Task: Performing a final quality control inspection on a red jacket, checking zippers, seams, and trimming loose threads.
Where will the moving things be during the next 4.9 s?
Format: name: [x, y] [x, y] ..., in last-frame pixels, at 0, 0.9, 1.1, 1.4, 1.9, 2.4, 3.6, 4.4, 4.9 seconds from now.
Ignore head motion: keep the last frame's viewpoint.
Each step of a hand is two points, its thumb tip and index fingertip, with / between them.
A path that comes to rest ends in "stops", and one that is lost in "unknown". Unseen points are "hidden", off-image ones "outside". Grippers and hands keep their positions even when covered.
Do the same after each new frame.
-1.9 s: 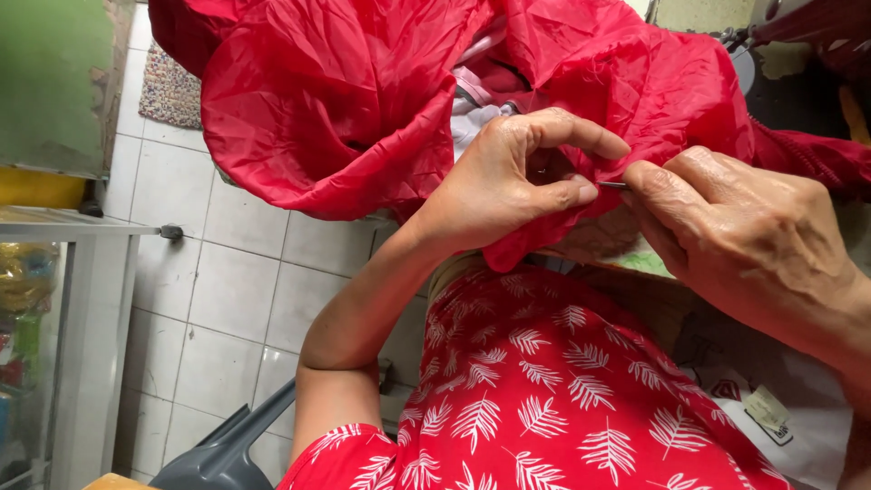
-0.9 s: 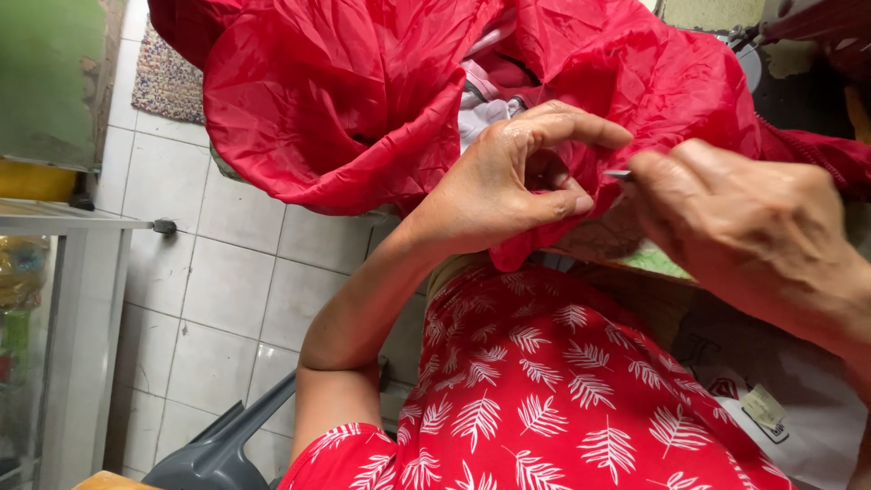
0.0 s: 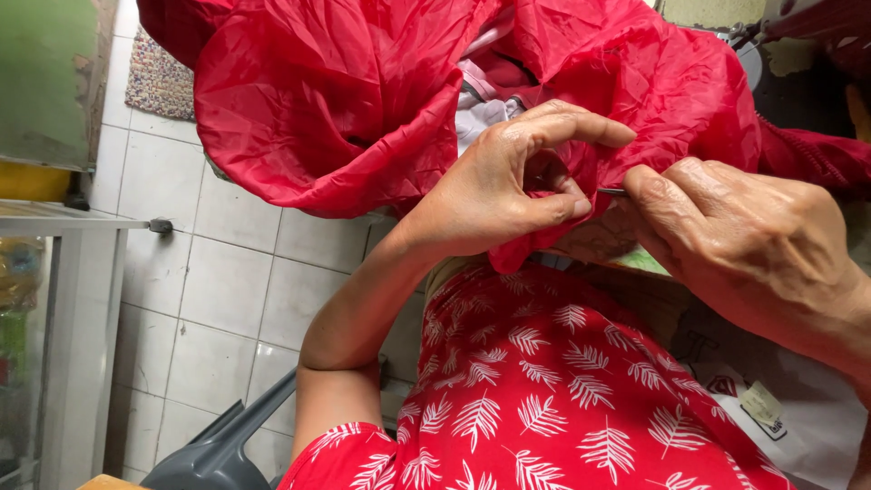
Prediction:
thread snips with dark blue handle: [618, 192] [674, 131] [656, 145] [687, 106] [693, 101] [693, 153] [614, 178] stops
left hand: [583, 197]/[633, 142] [574, 187]/[596, 137] [573, 194]/[600, 141] [567, 194]/[595, 153] [603, 161]/[622, 159] [591, 159]/[621, 131] [591, 187]/[631, 159] [595, 187]/[640, 139] [602, 192]/[651, 140]
right hand: [643, 187]/[641, 187] [612, 158]/[606, 104] [614, 175]/[597, 114] [619, 140]/[630, 114] [630, 124]/[640, 107] [650, 165]/[651, 130] [631, 166]/[634, 173] [641, 169]/[643, 169] [637, 175]/[647, 173]

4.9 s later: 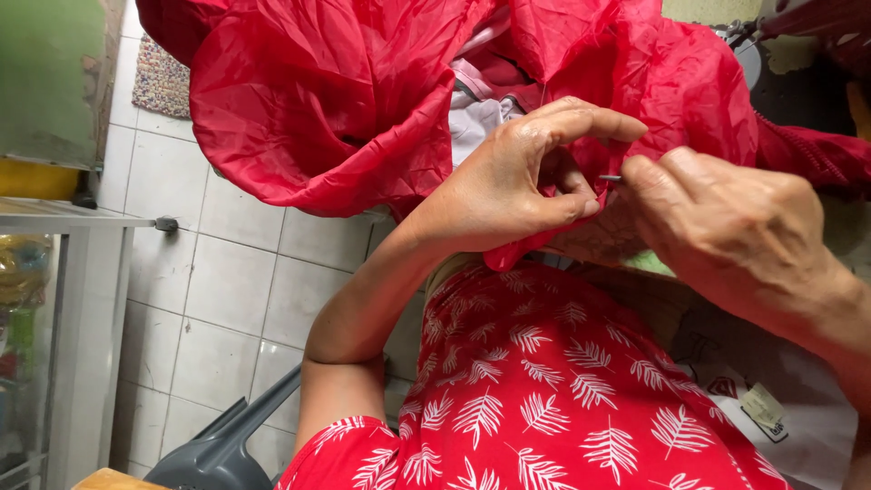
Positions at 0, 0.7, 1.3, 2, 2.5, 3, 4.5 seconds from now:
red jacket: [463, 93] [468, 85] [491, 87] [505, 36] [499, 25] [467, 47] [486, 63]
thread snips with dark blue handle: [615, 178] [689, 118] [757, 112] outside outside outside [719, 126]
left hand: [595, 192]/[643, 141] [574, 193]/[602, 151] [553, 80]/[537, 36] outside [451, 4]/outside outside [575, 135]/[589, 100]
right hand: [631, 176]/[641, 173] [626, 145]/[659, 107] [723, 109]/[731, 76] [673, 37]/outside outside outside [634, 134]/[658, 120]

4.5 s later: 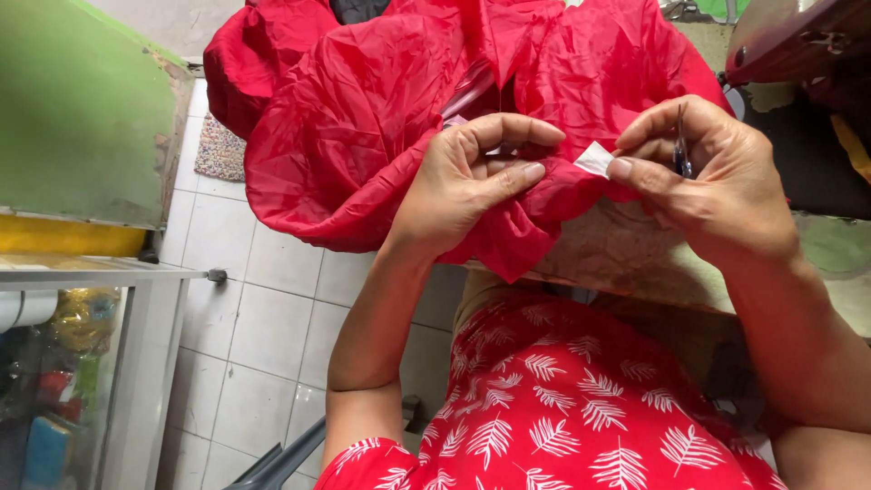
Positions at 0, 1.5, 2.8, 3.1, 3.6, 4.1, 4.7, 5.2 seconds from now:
thread snips with dark blue handle: [682, 152] [613, 217] [611, 221] [605, 221] [607, 221] [663, 191] [672, 133] [703, 164]
left hand: [547, 168]/[558, 138] [594, 226]/[615, 192] [594, 229]/[615, 196] [592, 230]/[616, 196] [594, 232]/[617, 193] [567, 223]/[583, 186] [561, 210]/[604, 184] [607, 185]/[622, 162]
right hand: [608, 165]/[627, 151] [639, 209]/[630, 210] [636, 215]/[631, 215] [627, 220]/[624, 206] [624, 220]/[630, 217] [608, 230]/[602, 180] [611, 160]/[625, 142] [635, 175]/[666, 136]

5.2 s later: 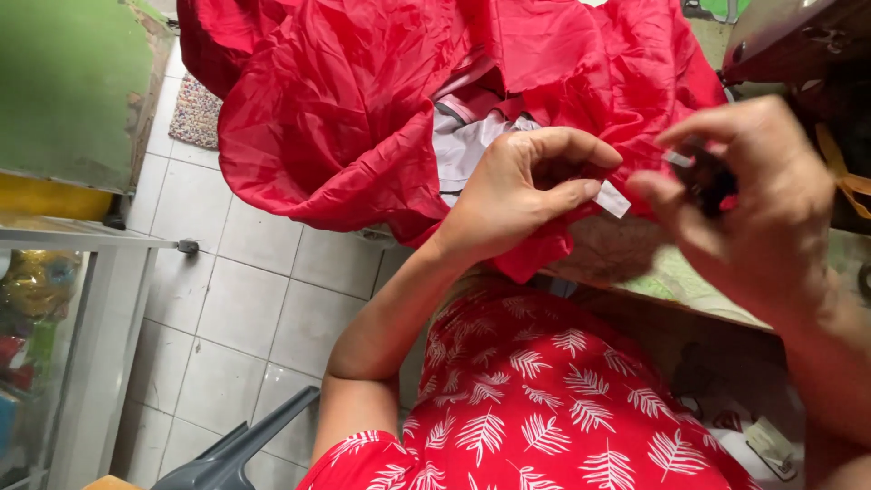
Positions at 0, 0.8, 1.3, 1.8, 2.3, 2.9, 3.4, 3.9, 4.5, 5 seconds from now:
thread snips with dark blue handle: [700, 173] [613, 191] [613, 192] [604, 197] [600, 206] [695, 185] [686, 207] [506, 185] [535, 190] [584, 178]
left hand: [601, 187]/[618, 164] [598, 202]/[617, 171] [595, 208]/[621, 170] [594, 213]/[619, 173] [590, 221]/[622, 178] [570, 242]/[592, 208] [486, 211]/[495, 197] [523, 284]/[549, 270] [545, 322]/[559, 308] [540, 345]/[561, 338]
right hand: [630, 178]/[666, 141] [625, 190]/[631, 187] [625, 195]/[632, 188] [620, 197]/[627, 202] [620, 200]/[635, 220] [653, 182]/[652, 178] [646, 213]/[660, 179] [518, 193]/[517, 171] [539, 202]/[543, 178] [562, 184]/[573, 169]

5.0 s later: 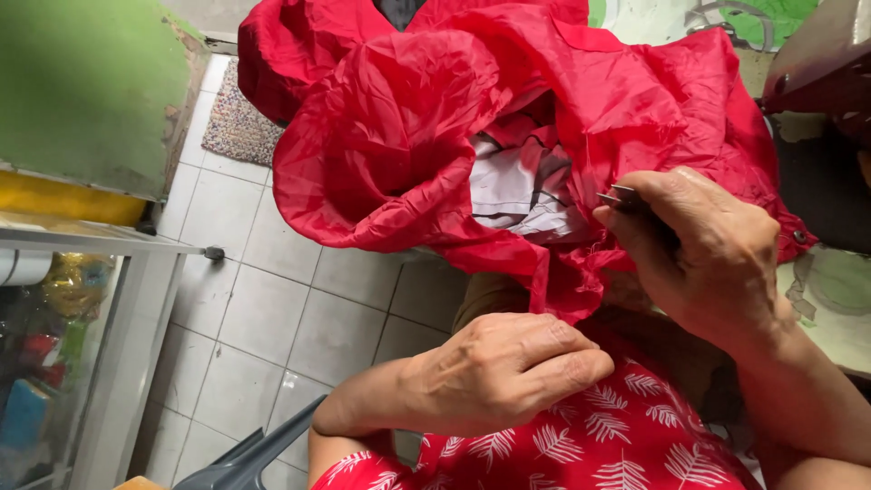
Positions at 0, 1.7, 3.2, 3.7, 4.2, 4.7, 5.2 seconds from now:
red jacket: [514, 143] [555, 114] [513, 75] [509, 91] [525, 98] [531, 129] [528, 127]
thread snips with dark blue handle: [631, 204] [841, 263] [841, 263] [841, 263] [841, 263] [841, 263] hidden
left hand: [584, 366]/[605, 360] outside outside outside outside [538, 112]/[495, 71] outside
right hand: [605, 208]/[616, 194] outside/[870, 55] outside outside outside [795, 96]/[789, 6] [701, 80]/outside

